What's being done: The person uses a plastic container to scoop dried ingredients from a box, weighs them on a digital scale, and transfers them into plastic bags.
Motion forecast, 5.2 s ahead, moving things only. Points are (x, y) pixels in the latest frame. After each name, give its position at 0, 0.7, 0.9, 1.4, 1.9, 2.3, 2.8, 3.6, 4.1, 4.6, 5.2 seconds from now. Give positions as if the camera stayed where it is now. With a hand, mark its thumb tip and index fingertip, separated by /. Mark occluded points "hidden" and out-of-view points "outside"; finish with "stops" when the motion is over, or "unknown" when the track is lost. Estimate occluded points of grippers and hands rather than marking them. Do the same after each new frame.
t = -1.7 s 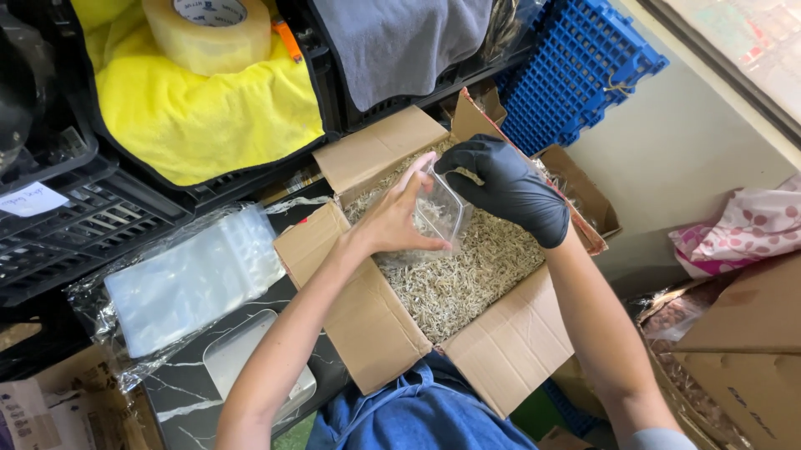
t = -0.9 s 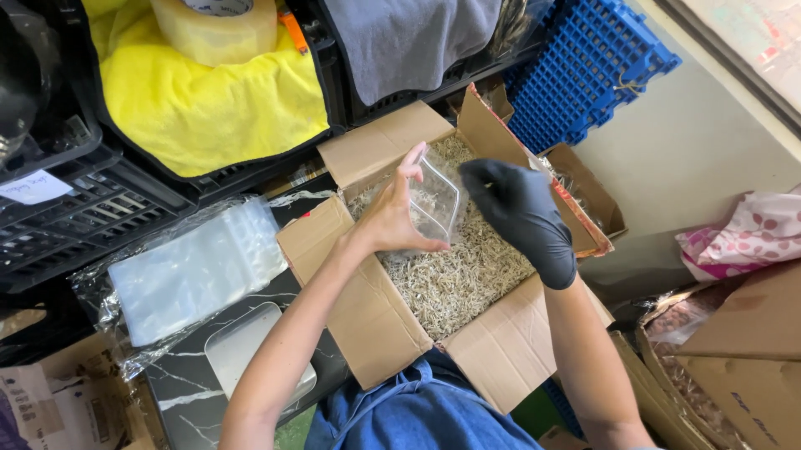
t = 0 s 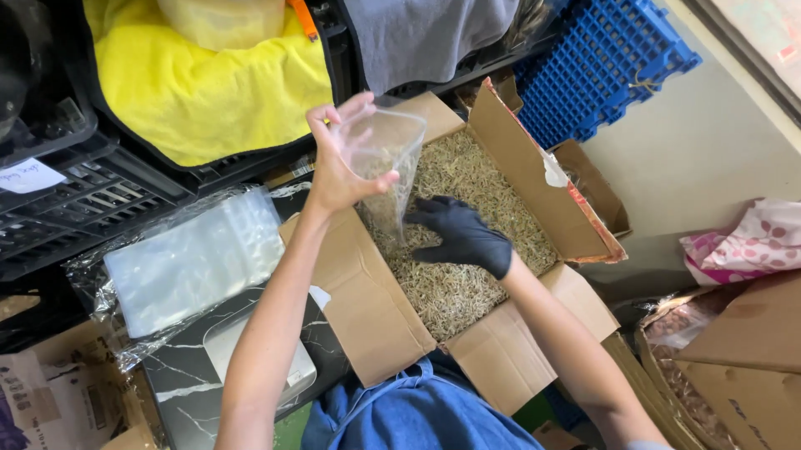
clear plastic zip bag: (383, 162) (398, 184) (394, 185) (383, 186) (401, 188) (450, 204) (451, 205) (440, 212) (407, 199) (407, 203) (406, 190)
left hand: (405, 182)/(344, 126) (405, 221)/(371, 166) (402, 218)/(369, 164) (395, 209)/(371, 151) (413, 222)/(379, 157) (470, 254)/(450, 186) (465, 251)/(447, 188) (453, 216)/(455, 199) (415, 252)/(394, 188) (421, 248)/(389, 188) (420, 234)/(387, 171)
right hand: (409, 258)/(404, 220) (390, 286)/(381, 242) (386, 280)/(378, 242) (392, 264)/(385, 243) (455, 242)/(447, 208) (480, 210)/(470, 172) (513, 163)/(502, 143) (456, 186)/(447, 171) (461, 211)/(458, 179) (415, 293)/(404, 271) (472, 222)/(482, 190)

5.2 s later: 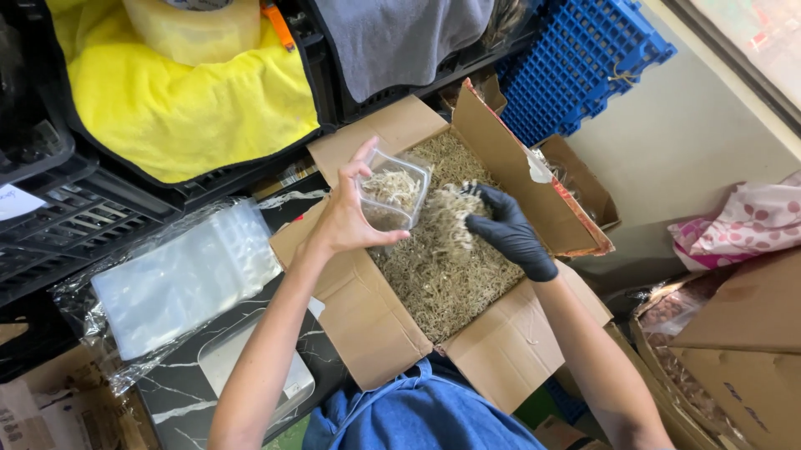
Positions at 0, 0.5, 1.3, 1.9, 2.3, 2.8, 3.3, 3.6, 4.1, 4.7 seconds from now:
clear plastic zip bag: (392, 194) (430, 201) (429, 202) (417, 219) (412, 221) (401, 219) (410, 214) (433, 223) (419, 230) (405, 231)
left hand: (409, 237)/(372, 176) (442, 247)/(429, 191) (438, 229)/(421, 190) (401, 216)/(412, 187) (412, 203)/(421, 186) (412, 163)/(417, 159) (419, 161)/(423, 154) (423, 178)/(425, 171) (432, 257)/(425, 198) (420, 251)/(412, 182)
right hand: (461, 222)/(469, 190) (432, 199)/(441, 172) (443, 207)/(438, 192) (444, 206)/(436, 186) (434, 232)/(450, 152) (425, 222)/(423, 199) (456, 213)/(431, 200) (474, 201)/(459, 194) (423, 244)/(422, 237) (438, 240)/(437, 231)

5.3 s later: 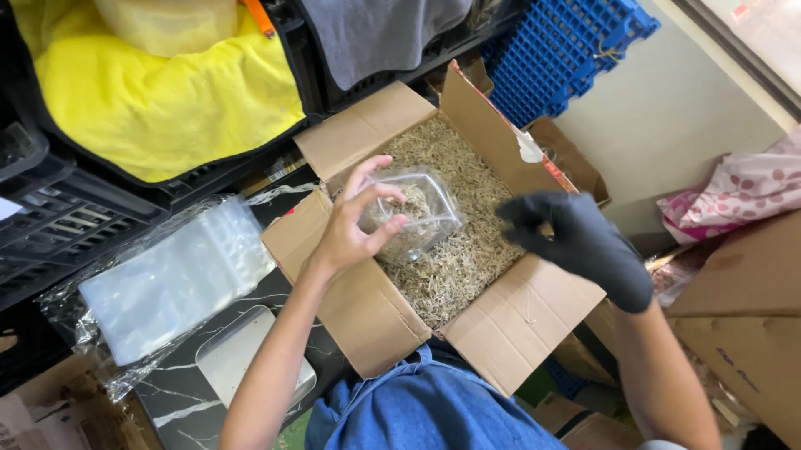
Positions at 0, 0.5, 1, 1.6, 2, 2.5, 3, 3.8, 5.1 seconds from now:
clear plastic zip bag: (413, 215) (409, 212) (393, 199) (440, 206) (440, 210) (438, 207) (428, 215) (417, 212) (411, 198)
left hand: (408, 219)/(404, 200) (393, 202)/(389, 201) (375, 174)/(374, 174) (443, 199)/(443, 197) (442, 198)/(441, 199) (436, 201)/(438, 201) (430, 206)/(433, 206) (413, 207)/(412, 203) (393, 235)/(384, 153)
right hand: (504, 242)/(495, 220) (484, 253)/(480, 211) (453, 261)/(443, 234) (460, 200)/(453, 154) (468, 175)/(454, 151) (477, 211)/(470, 145) (451, 210)/(434, 200) (448, 188)/(428, 188) (429, 245)/(428, 198)

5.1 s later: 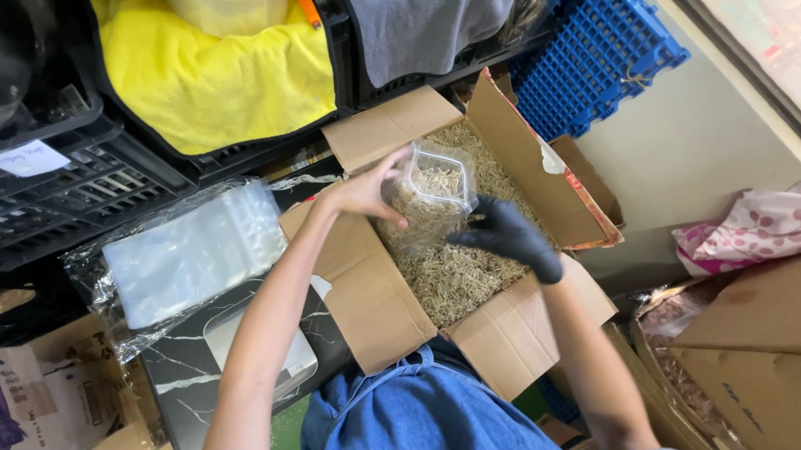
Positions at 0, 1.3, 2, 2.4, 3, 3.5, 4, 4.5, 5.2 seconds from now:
clear plastic zip bag: (431, 198) (404, 190) (192, 342) (211, 363) (215, 363) (206, 365) (201, 368) (185, 392) (176, 399)
left hand: (409, 231)/(408, 152) (409, 228)/(394, 162) (233, 378)/(142, 318) (253, 386)/(163, 339) (251, 383)/(172, 341) (250, 381)/(174, 338) (251, 391)/(176, 341) (188, 379)/(191, 365) (188, 375)/(189, 369)
right hand: (444, 244)/(447, 199) (396, 221)/(413, 155) (239, 360)/(180, 289) (245, 392)/(181, 336) (243, 356)/(236, 335) (208, 340)/(212, 327) (197, 346)/(189, 333) (190, 349)/(180, 338) (178, 372)/(171, 356)

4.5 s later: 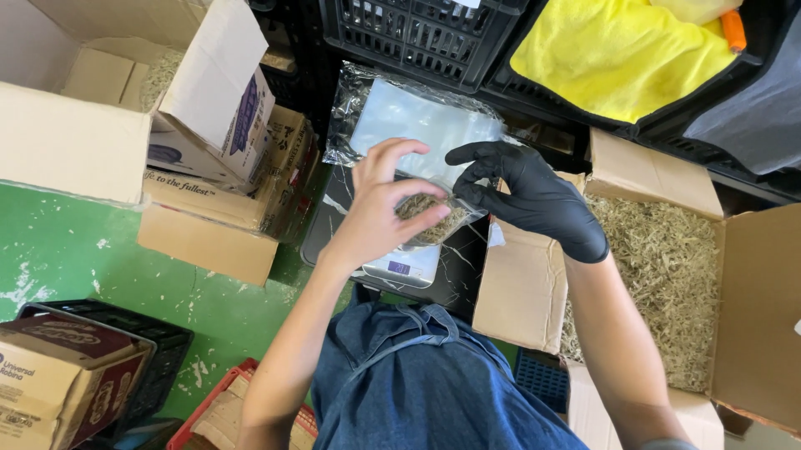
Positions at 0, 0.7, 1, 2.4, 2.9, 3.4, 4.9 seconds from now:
clear plastic zip bag: (432, 219) (435, 218) (433, 217) (428, 223) (415, 223) (441, 198) (592, 223)
left hand: (449, 213)/(440, 205) (451, 210)/(443, 207) (447, 203)/(438, 200) (404, 199)/(399, 200) (403, 266)/(391, 195) (394, 192)/(382, 173) (546, 283)/(590, 201)
right hand: (458, 195)/(456, 182) (451, 202)/(455, 188) (443, 195)/(446, 187) (498, 184)/(499, 178) (445, 220)/(444, 218) (467, 167)/(469, 161) (618, 205)/(601, 210)

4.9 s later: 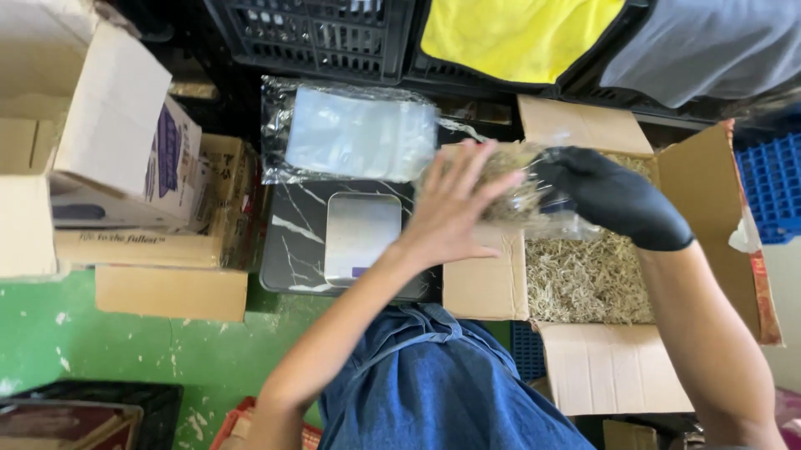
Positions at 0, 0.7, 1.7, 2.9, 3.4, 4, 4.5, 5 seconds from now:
clear plastic zip bag: (519, 190) (576, 204) (606, 183) (367, 217) (362, 220) (359, 224) (357, 218) (386, 227)
left hand: (498, 256)/(514, 169) (559, 243)/(554, 194) (578, 226)/(585, 158) (383, 250)/(350, 201) (349, 263)/(302, 207) (338, 266)/(302, 227) (324, 257)/(319, 246) (345, 244)/(344, 230)
right hand: (539, 168)/(528, 175) (611, 190)/(614, 176) (706, 263)/(697, 242) (365, 179)/(362, 167) (389, 172)/(382, 160) (383, 181)/(373, 170) (378, 222)/(376, 199) (418, 213)/(411, 210)

